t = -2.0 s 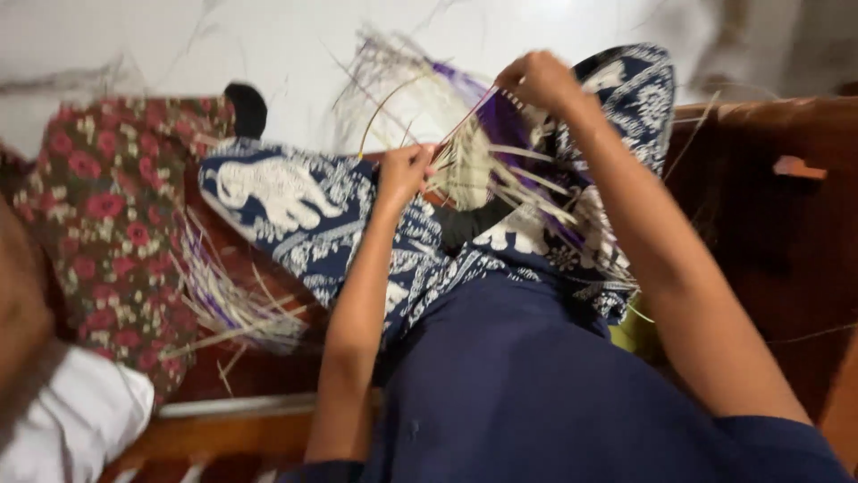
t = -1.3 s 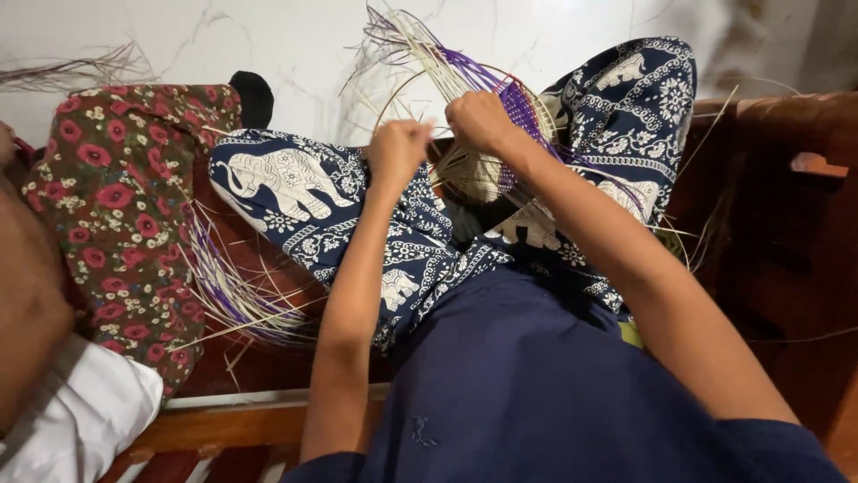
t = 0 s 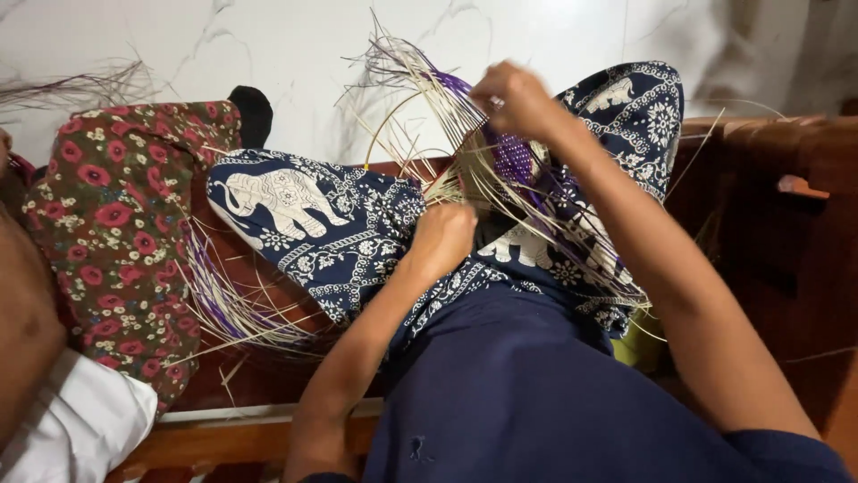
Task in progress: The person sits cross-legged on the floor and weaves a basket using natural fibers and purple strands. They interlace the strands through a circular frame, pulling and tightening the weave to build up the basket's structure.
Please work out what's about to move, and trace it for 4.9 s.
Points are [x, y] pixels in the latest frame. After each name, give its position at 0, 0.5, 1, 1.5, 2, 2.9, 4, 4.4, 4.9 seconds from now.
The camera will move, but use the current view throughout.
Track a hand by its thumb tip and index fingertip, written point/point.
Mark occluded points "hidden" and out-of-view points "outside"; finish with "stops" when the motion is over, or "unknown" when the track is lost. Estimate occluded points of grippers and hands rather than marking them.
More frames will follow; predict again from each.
left hand: [456, 219]/[463, 235] [463, 278]/[464, 273] [447, 176]/[449, 173] [426, 199]/[428, 201] [427, 190]/[418, 195] [273, 192]/[274, 195] [454, 100]/[448, 109] [358, 62]/[358, 57] [453, 153]/[455, 149]
right hand: [479, 103]/[470, 103] [460, 145]/[456, 141] [455, 123]/[454, 128] [424, 121]/[423, 127] [452, 208]/[433, 198] [453, 203]/[430, 189] [498, 78]/[495, 86] [490, 97]/[500, 92] [467, 113]/[456, 85]

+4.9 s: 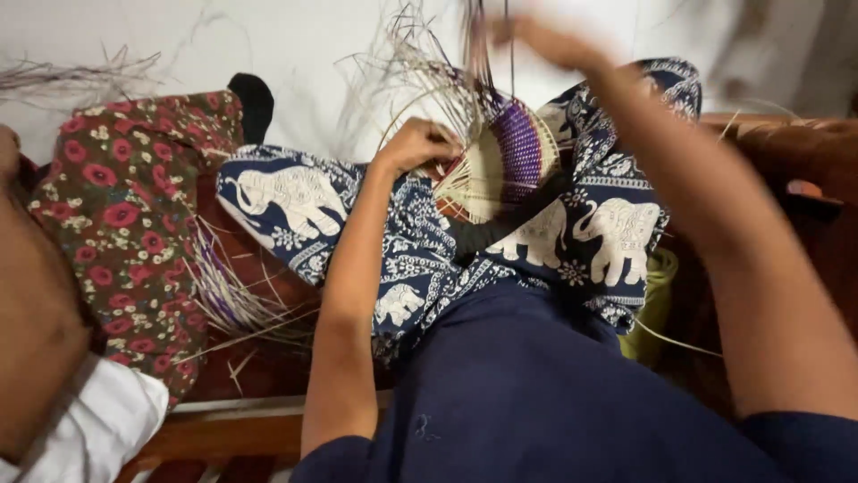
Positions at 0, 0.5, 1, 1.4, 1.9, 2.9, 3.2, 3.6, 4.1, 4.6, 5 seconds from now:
left hand: [459, 156]/[461, 150] [449, 154]/[457, 152] [448, 147]/[451, 146] [459, 157]/[460, 144] [446, 132]/[450, 136] [464, 143]/[469, 137] [467, 136]/[462, 136] [467, 136]/[471, 131] [475, 133]/[475, 125] [476, 129]/[473, 124] [478, 133]/[480, 126]
right hand: [476, 117]/[464, 87] [460, 111]/[473, 132] [437, 128]/[462, 132] [464, 127]/[475, 129] [461, 130]/[472, 131] [470, 111]/[479, 123] [479, 128]/[480, 132] [472, 116]/[479, 125] [457, 114]/[471, 105] [461, 103]/[467, 102] [478, 115]/[488, 113]

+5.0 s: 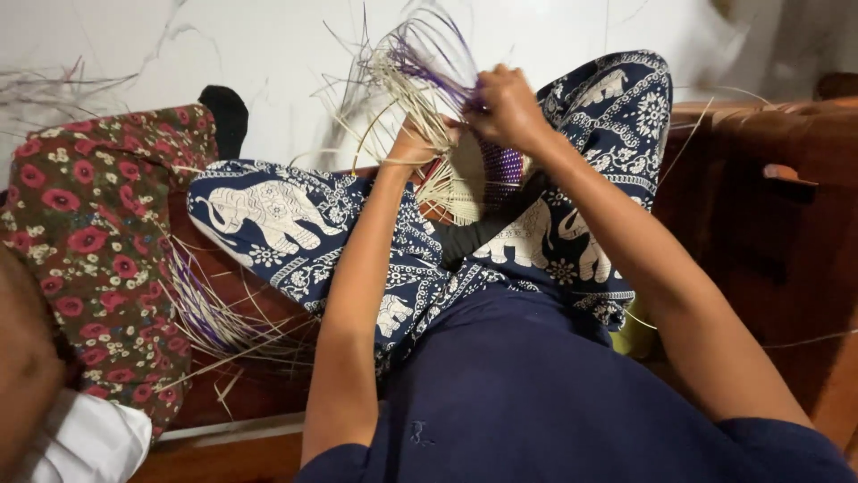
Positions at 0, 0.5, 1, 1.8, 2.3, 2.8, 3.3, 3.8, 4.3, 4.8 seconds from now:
left hand: [460, 133]/[462, 126] [460, 136]/[460, 126] [465, 133]/[461, 120] [474, 130]/[466, 112] [474, 124]/[465, 107] [475, 121]/[467, 105] [474, 117]/[466, 104] [469, 112]/[462, 100] [467, 105]/[459, 95] [469, 102]/[462, 93]
right hand: [459, 115]/[469, 112] [472, 139]/[475, 131] [470, 135]/[483, 131] [448, 88]/[453, 90] [469, 98]/[478, 109] [469, 103]/[470, 107] [478, 105]/[483, 100] [491, 108]/[490, 117] [488, 113]/[488, 110] [484, 121]/[487, 115]

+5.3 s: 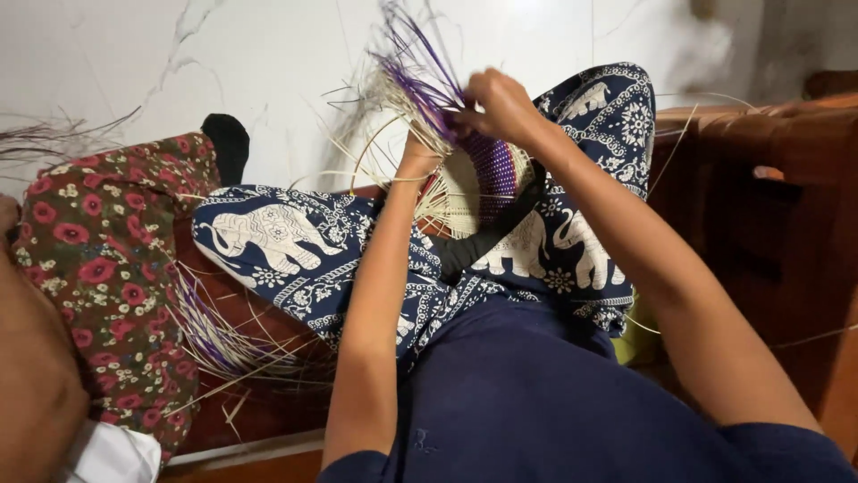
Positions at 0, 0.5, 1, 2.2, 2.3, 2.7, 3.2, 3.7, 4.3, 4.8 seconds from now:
left hand: [458, 121]/[452, 112] [463, 115]/[456, 107] [463, 112]/[457, 104] [460, 107]/[455, 101] [461, 106]/[456, 100] [464, 111]/[461, 105] [462, 103]/[459, 99] [430, 86]/[429, 95] [431, 65]/[422, 77] [378, 78]/[387, 92]
right hand: [456, 113]/[459, 111] [458, 103]/[460, 105] [459, 105]/[462, 112] [478, 134]/[481, 130] [483, 128]/[485, 127] [457, 110]/[452, 96] [458, 117]/[460, 120] [445, 133]/[451, 61] [422, 166]/[437, 100] [463, 198]/[472, 185]

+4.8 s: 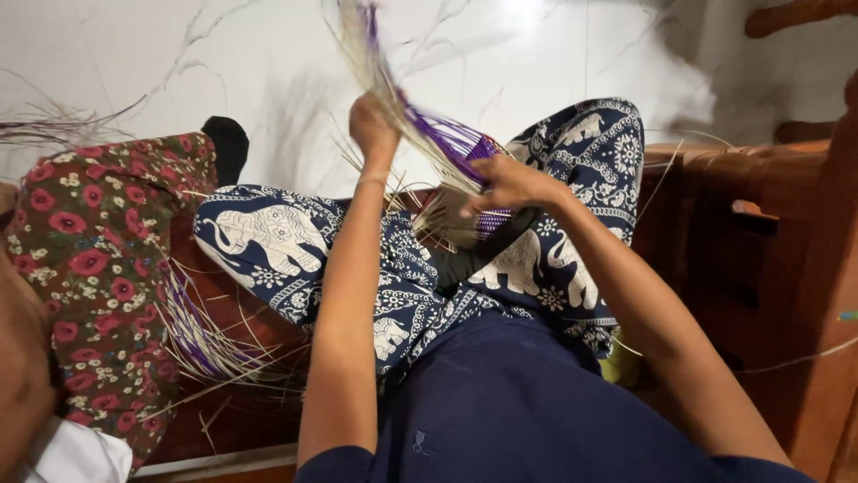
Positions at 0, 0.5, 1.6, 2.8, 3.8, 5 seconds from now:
single purple weaving strand: hidden hidden hidden hidden [461, 128] [484, 76]
left hand: [385, 91]/[393, 106] [314, 94]/[318, 70] [597, 59]/[588, 52] [443, 123]/[451, 128] [463, 155]/[466, 144] [471, 126]/[458, 126]
right hand: [462, 211]/[471, 199] [548, 148]/[533, 155] [497, 240]/[527, 219] [474, 126]/[478, 139] [462, 128]/[459, 131] [487, 30]/[468, 33]

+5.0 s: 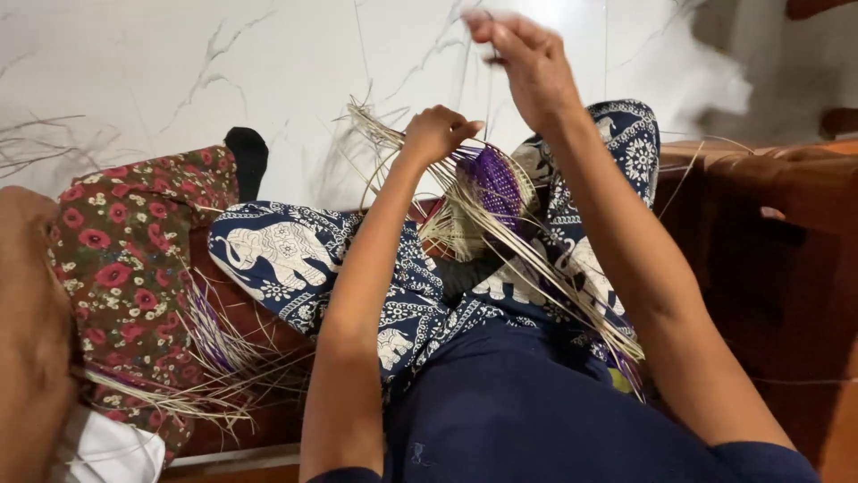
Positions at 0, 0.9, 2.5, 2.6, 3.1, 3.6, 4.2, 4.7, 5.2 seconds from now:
cream and purple woven basket: [477, 196] [475, 191] [472, 187] [476, 190] [468, 185] [469, 182] [469, 178] stops
single purple weaving strand: [488, 91] [483, 85] [498, 77] [478, 109] [453, 166] [447, 180] [429, 197] [344, 191] hidden
left hand: [482, 133]/[468, 134] [480, 133]/[449, 143] [460, 121]/[479, 133] [458, 108]/[484, 139] [429, 199]/[434, 215] [425, 205]/[427, 208] [414, 217]/[402, 209] [274, 172]/[278, 172] [328, 323]/[324, 308]
right hand: [489, 45]/[471, 48] [470, 31]/[455, 39] [507, 39]/[486, 32] [494, 63]/[463, 65] [469, 123]/[470, 126] [444, 224]/[437, 220] [444, 227]/[429, 214] [460, 221]/[426, 202] [443, 223]/[424, 209]

